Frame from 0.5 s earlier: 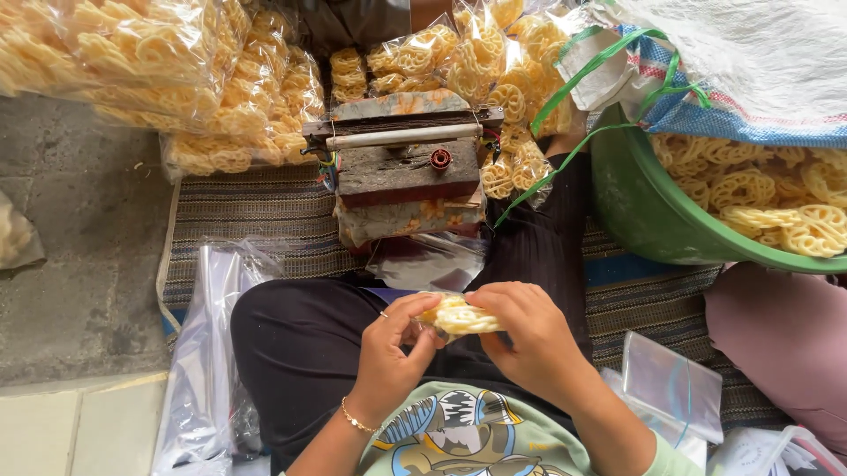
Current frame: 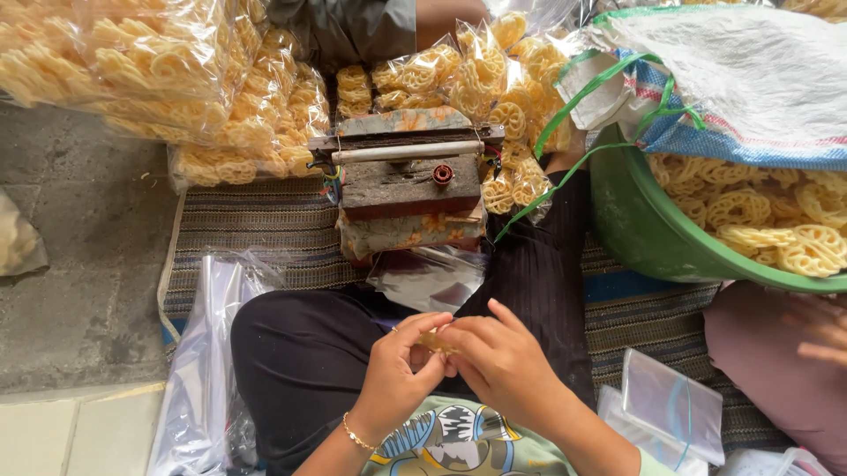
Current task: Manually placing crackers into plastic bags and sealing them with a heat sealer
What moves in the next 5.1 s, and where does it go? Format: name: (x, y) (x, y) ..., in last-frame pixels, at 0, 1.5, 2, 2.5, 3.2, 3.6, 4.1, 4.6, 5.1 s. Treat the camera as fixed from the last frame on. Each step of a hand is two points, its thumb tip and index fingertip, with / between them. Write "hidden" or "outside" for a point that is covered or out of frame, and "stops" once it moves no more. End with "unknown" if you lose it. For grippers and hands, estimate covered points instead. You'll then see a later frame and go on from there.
small clear plastic bag: (434, 344) (461, 375) (438, 354) (483, 310) (487, 351) (481, 371) (459, 383) (477, 380) (462, 340)
yellow wheel-shaped cracker: (434, 344) (448, 406) (435, 391) (464, 334) (471, 371) (469, 395) (456, 408) (471, 410) (461, 361)
yellow wheel-shaped cracker: hidden hidden hidden (668, 206) (511, 333) (493, 346) (454, 358) (481, 367) (469, 331)
left hand: (439, 360)/(448, 319) (448, 413)/(463, 370) (436, 415)/(446, 344) (466, 369)/(466, 289) (470, 398)/(483, 332) (469, 418)/(482, 352) (459, 370)/(473, 351) (464, 377)/(487, 345) (447, 342)/(463, 310)
right hand: (457, 364)/(440, 338) (621, 259)/(620, 249) (663, 176)/(670, 158) (699, 226)/(708, 191) (530, 331)/(513, 311) (520, 350)/(502, 326) (481, 355)/(477, 350) (492, 348)/(494, 330) (510, 315)/(505, 307)

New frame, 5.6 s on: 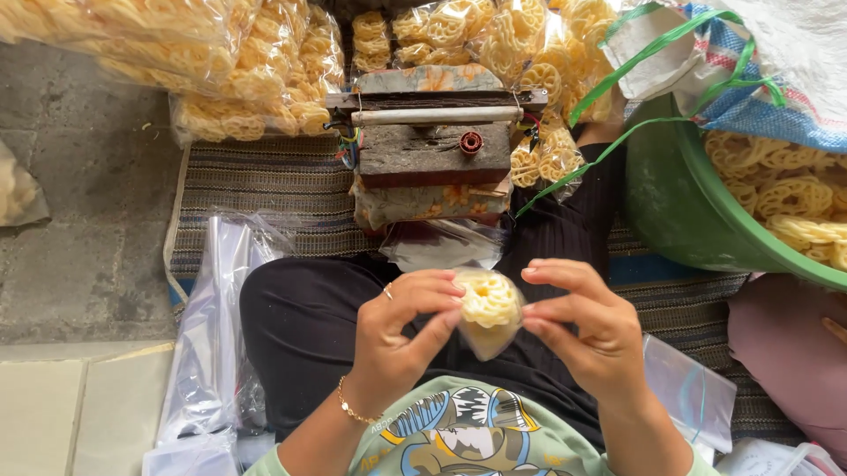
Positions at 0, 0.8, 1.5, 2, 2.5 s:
small clear plastic bag: (487, 312) (468, 270) (457, 182) (457, 181) (463, 207)
yellow wheel-shaped cracker: (487, 331) (466, 249) (455, 206) (454, 205) (459, 215)
yellow wheel-shaped cracker: (487, 297) (468, 270) (458, 160) (456, 160) (472, 195)
left hand: (453, 315)/(451, 308) (430, 256)/(436, 260) (415, 129)/(417, 132) (411, 127)/(414, 132) (450, 197)/(451, 191)
right hand: (533, 319)/(536, 315) (512, 266)/(506, 269) (498, 124)/(496, 129) (497, 125)/(494, 129) (475, 182)/(478, 172)

